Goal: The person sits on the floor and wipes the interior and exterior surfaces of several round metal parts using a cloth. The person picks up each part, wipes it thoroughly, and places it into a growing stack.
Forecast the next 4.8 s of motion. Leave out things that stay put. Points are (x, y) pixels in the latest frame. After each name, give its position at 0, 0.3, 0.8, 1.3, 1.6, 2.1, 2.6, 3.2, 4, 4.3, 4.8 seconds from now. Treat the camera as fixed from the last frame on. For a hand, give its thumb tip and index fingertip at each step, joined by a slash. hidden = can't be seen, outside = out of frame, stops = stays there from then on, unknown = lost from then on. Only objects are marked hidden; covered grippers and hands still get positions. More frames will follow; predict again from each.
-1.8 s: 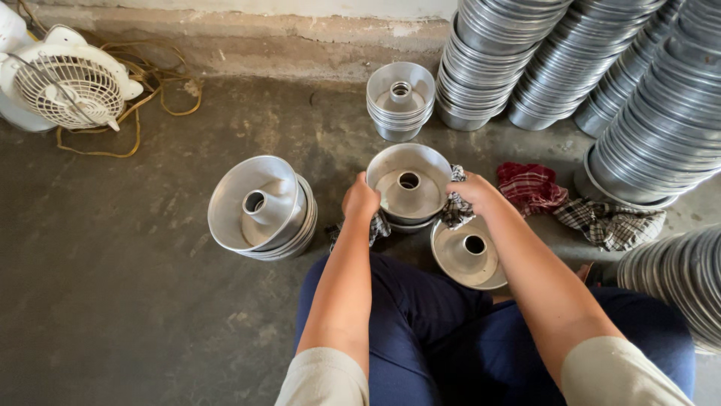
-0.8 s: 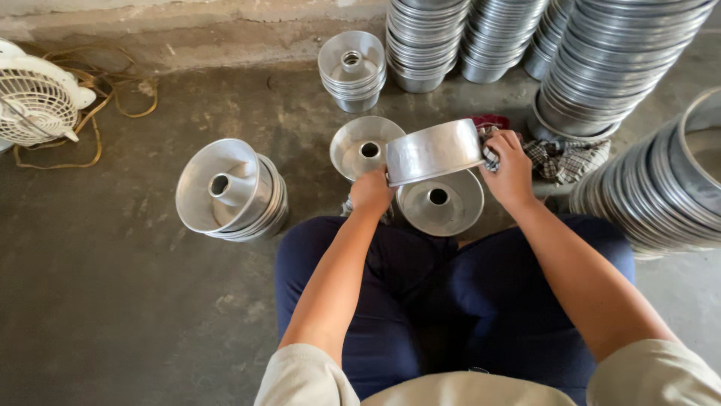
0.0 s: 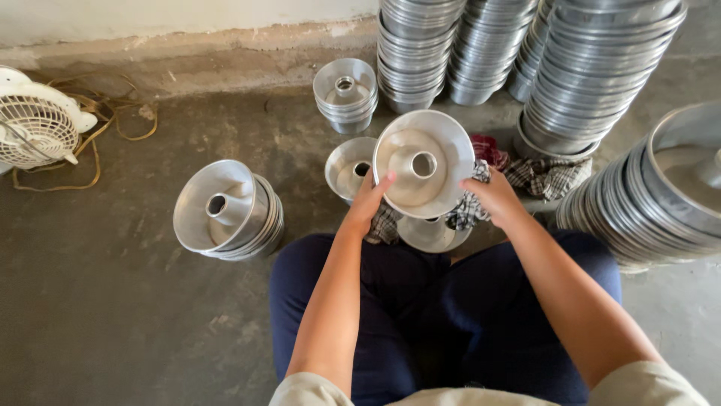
aluminium tube cake pan: (424, 164) (419, 163) (416, 177) (411, 159) (413, 161) (434, 167) (429, 186) (426, 175) (415, 164) (412, 181) (440, 197)
black and white checked cloth: (471, 200) (490, 131) (439, 170) (425, 208) (401, 212) (416, 147) (467, 141) (393, 193) (441, 135) (402, 128) (425, 134)
black and white checked cloth: (383, 226) (382, 220) (369, 221) (356, 221) (348, 221) (347, 219) (349, 221) (365, 221) (388, 221) (365, 209) (383, 223)
left hand: (390, 171)/(380, 162) (382, 167)/(379, 168) (400, 186)/(376, 160) (396, 188)/(363, 156) (391, 180)/(367, 162) (393, 181)/(373, 160) (404, 186)/(387, 159) (384, 177)/(377, 162) (381, 165)/(385, 167) (418, 185)/(411, 181) (418, 186)/(414, 189)
right hand: (463, 180)/(463, 167) (493, 122)/(499, 112) (401, 155)/(412, 148) (424, 162)/(417, 167) (398, 173)/(392, 178) (399, 161)/(400, 160) (453, 171)/(430, 148) (381, 222)/(380, 190) (407, 186)/(426, 172) (413, 129)/(413, 128) (450, 133)/(436, 138)

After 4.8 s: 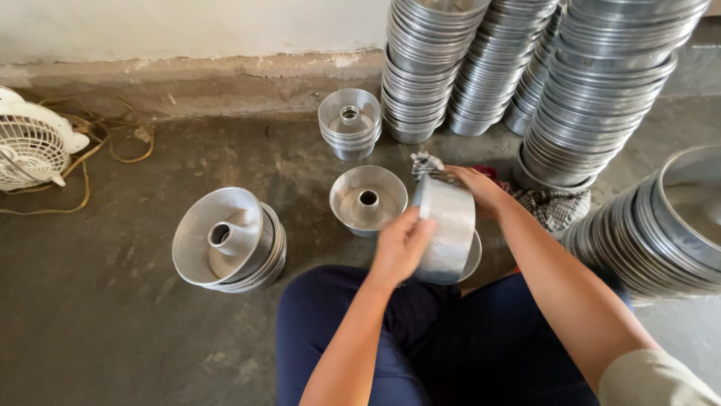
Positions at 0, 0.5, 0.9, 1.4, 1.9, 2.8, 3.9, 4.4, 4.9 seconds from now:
aluminium tube cake pan: (443, 229) (404, 206) (406, 215) (412, 213) (398, 196) (187, 252) (221, 240) stops
aluminium tube cake pan: (368, 198) (368, 198) (368, 198) (368, 198) (368, 198) (368, 198) (359, 182) (423, 190) (426, 205)
black and white checked cloth: (428, 167) (460, 198) (420, 166) (446, 235) (445, 213) (258, 234) (400, 188) (472, 182) (475, 198)
black and white checked cloth: (388, 257) (402, 269) (409, 273) (395, 274) (343, 233) (178, 376) (337, 247) (383, 256) (383, 256)
left hand: (426, 221)/(421, 224) (363, 209)/(375, 205) (381, 206)/(389, 200) (397, 208)/(400, 208) (411, 220)/(407, 216) (187, 279)/(139, 292) (329, 200)/(320, 201) (386, 221)/(374, 207) (387, 226)/(379, 212)
right hand: (453, 166)/(439, 171) (434, 223)/(436, 206) (434, 179)/(421, 167) (434, 201)/(432, 201) (434, 188)/(448, 165) (241, 239)/(240, 208) (392, 185)/(401, 166) (469, 198)/(472, 181) (476, 222)/(479, 206)

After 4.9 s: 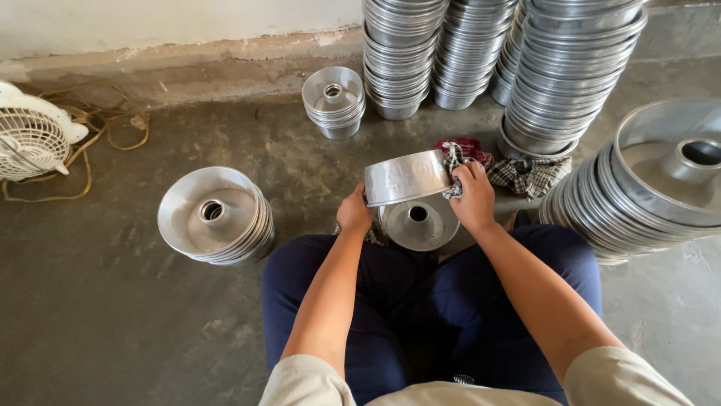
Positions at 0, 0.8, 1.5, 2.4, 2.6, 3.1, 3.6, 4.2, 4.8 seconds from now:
aluminium tube cake pan: (408, 178) (393, 170) (396, 193) (378, 174) (391, 179) (393, 190) (391, 181) stops
black and white checked cloth: (453, 169) (443, 204) (413, 211) (393, 208) (383, 207) (380, 230) (379, 211) (391, 228) (410, 220)
black and white checked cloth: (372, 231) (380, 230) (373, 237) (367, 231) (369, 236) hidden hidden hidden (345, 230)
left hand: (374, 201)/(367, 189) (349, 172)/(371, 171) (383, 188)/(379, 175) (345, 175)/(343, 162) (349, 176)/(345, 163) (362, 179)/(365, 172) (366, 179)/(356, 159) (360, 180)/(354, 165) (368, 181)/(367, 169)
right hand: (456, 193)/(456, 176) (430, 189)/(444, 177) (389, 185)/(385, 174) (389, 198)/(395, 215) (372, 210)/(380, 223) (362, 242)/(365, 222) (365, 229)/(363, 201) (367, 234)/(376, 227) (385, 188)/(396, 203)

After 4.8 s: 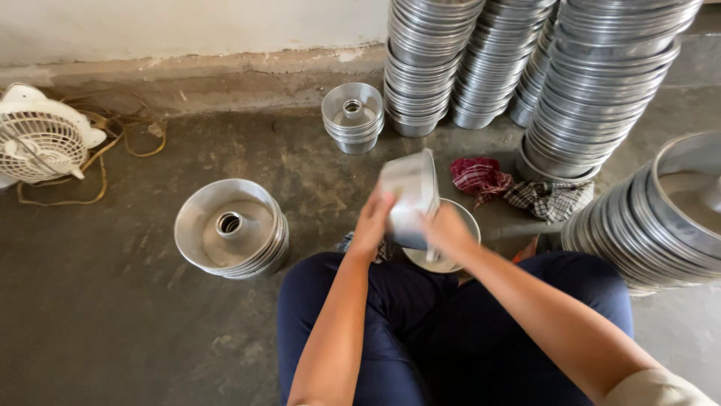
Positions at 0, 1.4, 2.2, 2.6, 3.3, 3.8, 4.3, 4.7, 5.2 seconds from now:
aluminium tube cake pan: (409, 198) (417, 194) (421, 203) (407, 190) (395, 185) (394, 195) (388, 183) (384, 205) (224, 198)
black and white checked cloth: (433, 239) (412, 235) (410, 258) (439, 212) (456, 177) (415, 144) (432, 190) (434, 208) (305, 210)
black and white checked cloth: (363, 246) (384, 246) (392, 253) (383, 250) (399, 242) (400, 248) (352, 221) (338, 234) (232, 316)
left hand: (389, 195)/(388, 182) (370, 185)/(374, 176) (398, 197)/(397, 185) (349, 183)/(380, 183) (345, 192)/(365, 179) (379, 192)/(391, 188) (407, 196)/(396, 189) (424, 232)/(408, 219) (186, 242)/(164, 244)
right hand: (408, 205)/(417, 219) (396, 247)/(399, 227) (395, 228)/(399, 201) (456, 233)/(439, 206) (444, 191)/(457, 167) (412, 174)/(405, 160) (426, 179)/(434, 179) (417, 198)/(429, 178) (290, 193)/(295, 167)

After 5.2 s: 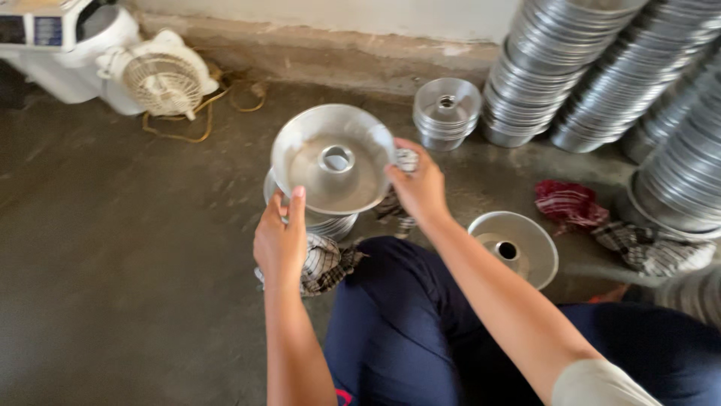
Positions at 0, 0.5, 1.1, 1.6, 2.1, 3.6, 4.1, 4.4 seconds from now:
aluminium tube cake pan: (335, 159) (307, 183) (275, 207) (251, 230) (234, 231) stops
aluminium tube cake pan: hidden hidden hidden hidden hidden (555, 14) outside outside
short stack of tube pans: (313, 217) (313, 217) (282, 222) (264, 246) (243, 244) stops
nested stack of tube pans: (569, 36) (569, 36) (569, 36) (569, 36) (569, 36) (564, 35) (576, 18) (583, 9)
black and white checked cloth: (400, 186) (363, 200) (340, 226) (329, 246) (412, 192) (572, 80) stops
black and white checked cloth: (320, 264) (307, 275) (309, 286) (299, 305) (319, 283) (499, 104) (504, 103) (494, 104)
left hand: (300, 189)/(278, 188) (296, 210)/(260, 221) (271, 240)/(278, 249) (250, 267)/(243, 277) (349, 214)/(349, 209) (519, 6)/(494, 34) (521, 15)/(496, 33) (523, 7)/(497, 27)
right hand: (390, 167)/(399, 144) (350, 192)/(363, 170) (335, 236)/(328, 199) (316, 251)/(309, 217) (410, 179)/(416, 165) (609, 15)/(601, 44) (605, 20)/(594, 48) (621, 10)/(600, 39)

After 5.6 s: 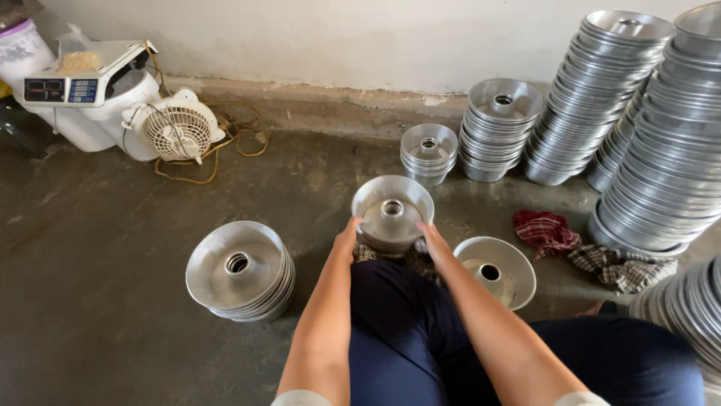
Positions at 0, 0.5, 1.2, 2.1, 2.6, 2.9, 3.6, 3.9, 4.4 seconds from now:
aluminium tube cake pan: (392, 209) (389, 205) (388, 200) (392, 204) (395, 204) (394, 205) (397, 204) (367, 187) (420, 186)
nested stack of tube pans: (392, 222) (389, 220) (388, 219) (393, 223) (396, 227) (395, 227) (397, 232) (361, 227) (362, 200)
black and white checked cloth: (421, 259) (434, 244) (429, 241) (405, 214) (404, 212) (399, 213) (398, 212) (380, 195) (475, 197)
black and white checked cloth: (366, 253) (324, 243) (349, 242) (368, 249) (373, 251) (364, 253) (373, 252) (365, 254) (385, 243)
left hand: (360, 217)/(359, 232) (356, 215)/(348, 215) (354, 208)/(347, 208) (358, 222)/(351, 216) (360, 223)/(350, 218) (356, 216)/(352, 210) (368, 228)/(353, 220) (340, 224)/(334, 225) (382, 196)/(381, 194)
right hand: (420, 220)/(422, 215) (417, 220)/(430, 217) (421, 213)/(430, 211) (373, 233)/(378, 235) (377, 232)/(380, 231) (368, 226)/(375, 227) (359, 220)/(365, 220) (347, 220)/(351, 215) (456, 235)/(446, 227)

